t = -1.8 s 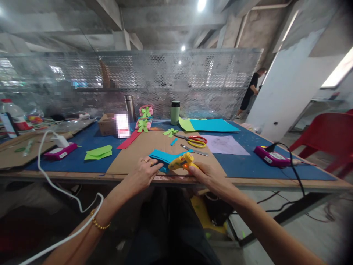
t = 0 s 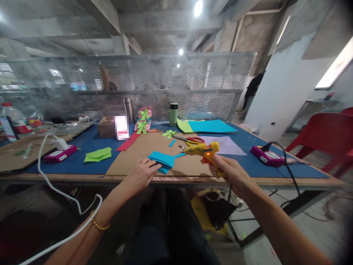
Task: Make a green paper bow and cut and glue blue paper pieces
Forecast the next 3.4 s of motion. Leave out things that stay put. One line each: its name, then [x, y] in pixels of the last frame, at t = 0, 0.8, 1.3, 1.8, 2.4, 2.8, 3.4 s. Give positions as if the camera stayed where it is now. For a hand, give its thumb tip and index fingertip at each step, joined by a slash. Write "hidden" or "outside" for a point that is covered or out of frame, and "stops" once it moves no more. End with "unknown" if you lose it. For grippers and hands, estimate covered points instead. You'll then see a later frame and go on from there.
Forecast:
yellow hot glue gun: [205, 150] [232, 151] stops
long blue paper strip: [180, 155] [180, 155] [180, 156] [181, 155] [182, 141] [165, 166] [201, 177]
right hand: [213, 154]/[206, 168] [199, 149]/[199, 154] [187, 155]/[187, 156] [184, 158]/[181, 153] [190, 142]/[190, 139] [171, 165]/[170, 168] [171, 164]/[170, 167]

